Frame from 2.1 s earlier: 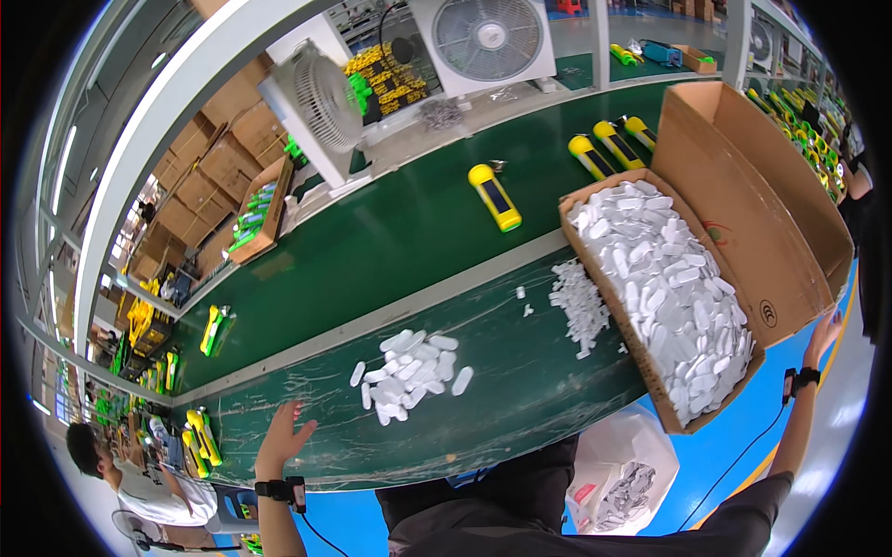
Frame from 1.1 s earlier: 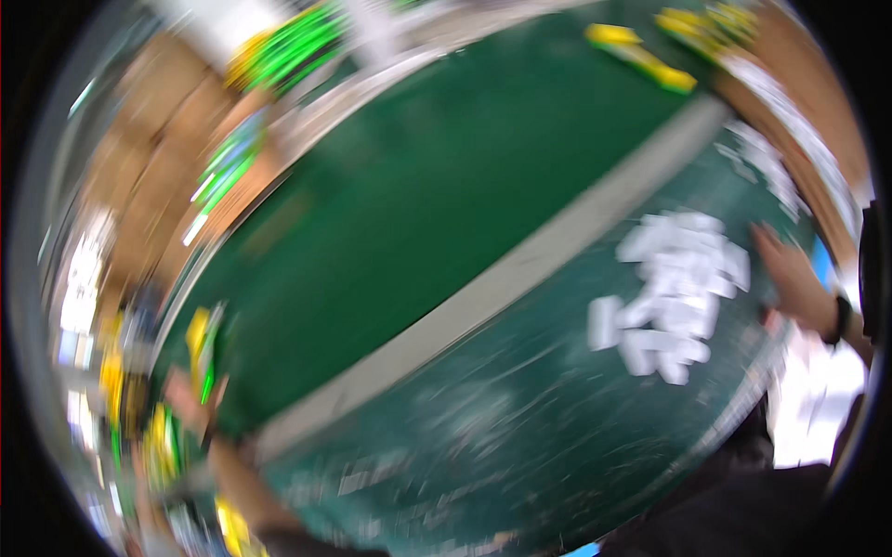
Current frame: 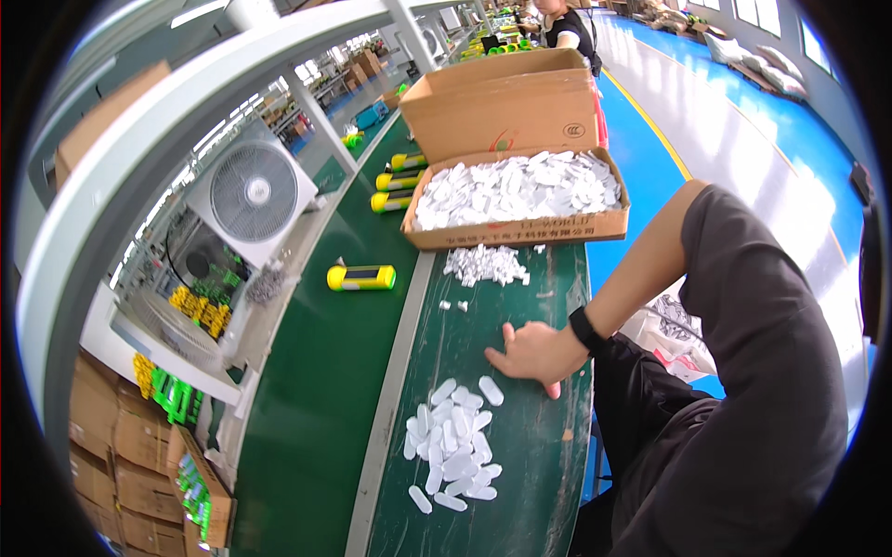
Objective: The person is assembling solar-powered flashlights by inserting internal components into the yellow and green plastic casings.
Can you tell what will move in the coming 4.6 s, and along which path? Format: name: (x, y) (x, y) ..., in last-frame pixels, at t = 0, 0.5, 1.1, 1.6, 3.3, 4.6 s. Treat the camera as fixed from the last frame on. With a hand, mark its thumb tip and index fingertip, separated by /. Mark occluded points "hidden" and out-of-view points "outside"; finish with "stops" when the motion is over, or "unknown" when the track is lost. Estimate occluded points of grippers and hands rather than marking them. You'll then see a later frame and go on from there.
yellow and green solar flashlight: hidden (324, 506) (346, 472) (352, 492) (351, 488) (361, 495)
left hand: outside (358, 546)/(344, 526) (362, 462)/(360, 448) (344, 504)/(341, 469) (353, 498)/(344, 473) (366, 481)/(358, 475)
right hand: (558, 391)/(484, 358) (498, 436)/(449, 397) (413, 465)/(400, 450) (393, 488)/(378, 466) (404, 472)/(389, 466) (390, 445)/(382, 442)

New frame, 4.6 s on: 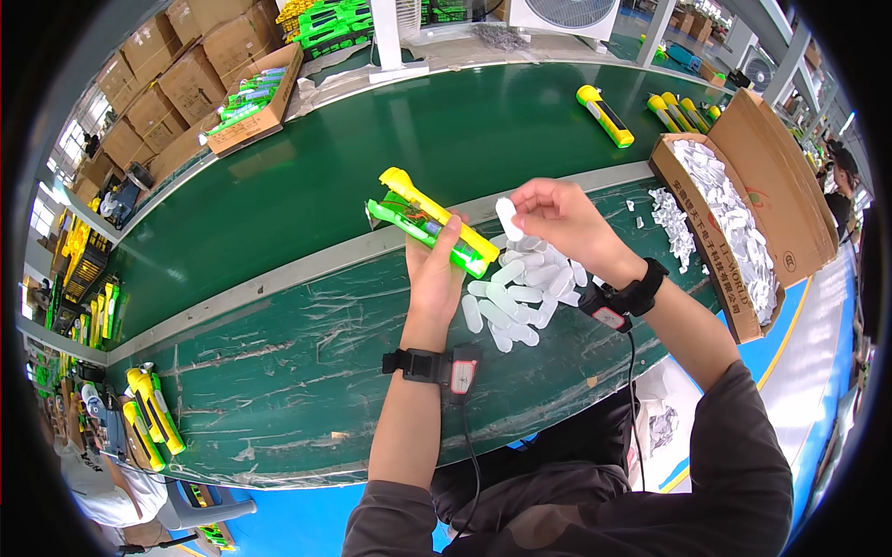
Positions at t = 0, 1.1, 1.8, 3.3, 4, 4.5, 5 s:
yellow and green solar flashlight: (435, 223) (411, 204) (432, 229) (419, 253) (415, 264) (417, 263) (441, 246)
white oval plastic cover: (509, 219) (414, 223) (402, 225) hidden hidden hidden hidden
left hand: (452, 219)/(446, 209) (470, 225)/(430, 193) (404, 224)/(436, 212) (365, 224)/(403, 212) (354, 228)/(392, 219) (387, 227)/(410, 210) (425, 232)/(435, 214)
right hand: (514, 222)/(509, 214) (430, 222)/(433, 215) (468, 273)/(470, 233) (458, 304)/(453, 267) (457, 323)/(459, 297) (448, 315)/(458, 298) (626, 243)/(635, 227)

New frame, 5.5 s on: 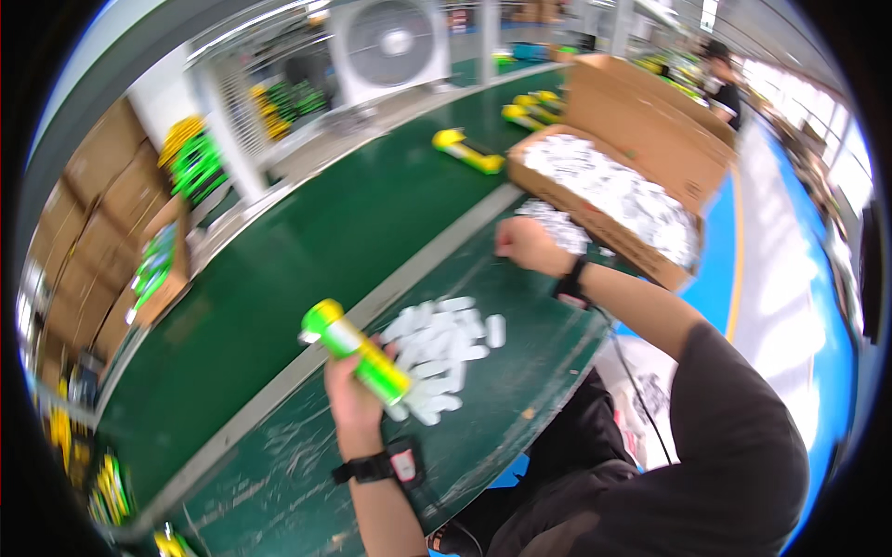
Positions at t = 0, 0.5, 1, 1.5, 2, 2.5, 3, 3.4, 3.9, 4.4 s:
yellow and green solar flashlight: (357, 352) (367, 329) (372, 324) (379, 316) (373, 329) (353, 344) (348, 344) (345, 351) (345, 351) (411, 183)
left hand: (363, 341)/(363, 319) (391, 329)/(347, 302) (398, 325)/(352, 292) (403, 322)/(351, 289) (399, 330)/(359, 295) (323, 339)/(345, 310) (319, 342)/(337, 318) (312, 346)/(328, 320) (302, 353)/(325, 320) (307, 346)/(327, 323)
right hand: (508, 249)/(512, 241) (367, 306)/(366, 299) (363, 304)/(368, 292) (364, 301)/(352, 271) (359, 311)/(346, 281) (362, 343)/(341, 308) (384, 379)/(340, 311) (385, 385)/(328, 315) (374, 387)/(324, 319) (427, 207)/(426, 182)

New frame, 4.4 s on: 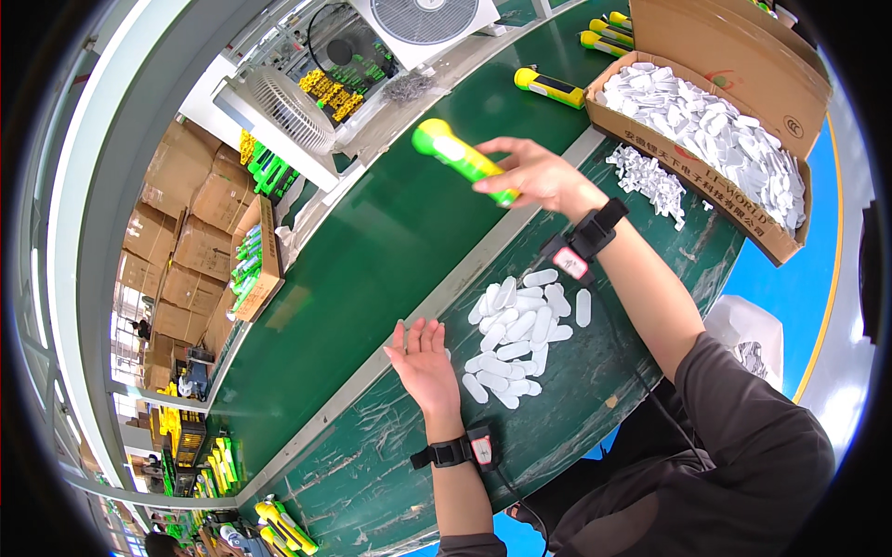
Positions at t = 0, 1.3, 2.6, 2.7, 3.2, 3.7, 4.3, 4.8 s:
yellow and green solar flashlight: (464, 162) (483, 166) (479, 146) stops
left hand: (382, 347)/(405, 318) (387, 347)/(411, 322) (454, 373)/(415, 324) (481, 394)/(440, 335) (556, 361)/(549, 288) (563, 372)/(575, 304) (519, 406)/(520, 314) (460, 474)/(416, 374)
right hand: (483, 189)/(480, 157) (508, 198)/(525, 181) (492, 171)/(505, 138) (496, 127)/(509, 104) (524, 107)/(531, 88) (530, 123)/(537, 104) (521, 145)/(520, 114) (497, 204)/(487, 159)

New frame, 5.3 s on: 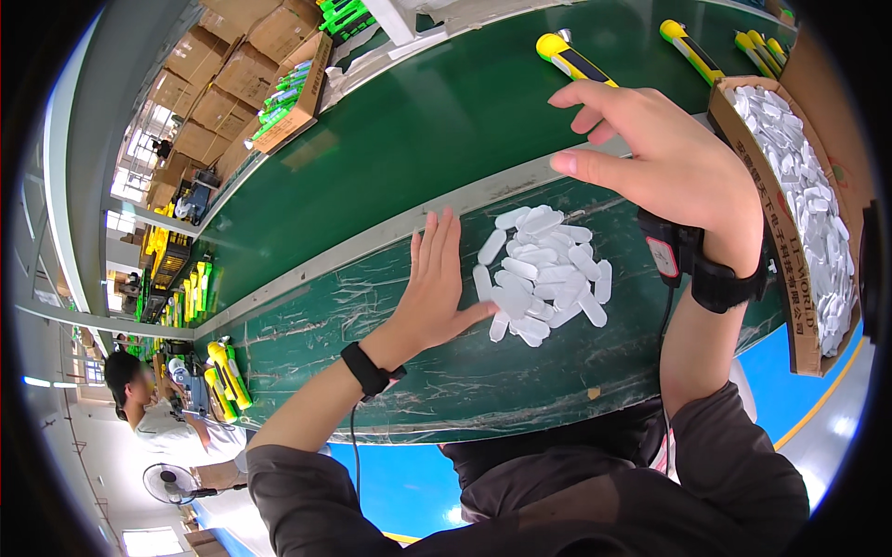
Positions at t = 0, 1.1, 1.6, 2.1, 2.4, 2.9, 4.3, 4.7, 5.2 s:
left hand: (497, 323)/(460, 220) (429, 364)/(414, 296) (422, 357)/(400, 293) (403, 370)/(385, 310) (402, 367)/(385, 309) (387, 246)/(366, 211) (398, 341)/(383, 238) (399, 319)/(377, 216) (393, 258)/(364, 193)
right hand: (573, 161)/(570, 102) (581, 160)/(580, 97) (578, 161)/(576, 99) (574, 163)/(574, 100) (572, 166)/(571, 105) (576, 170)/(573, 106) (565, 173)/(565, 111) (562, 176)/(567, 112) (569, 173)/(572, 107)

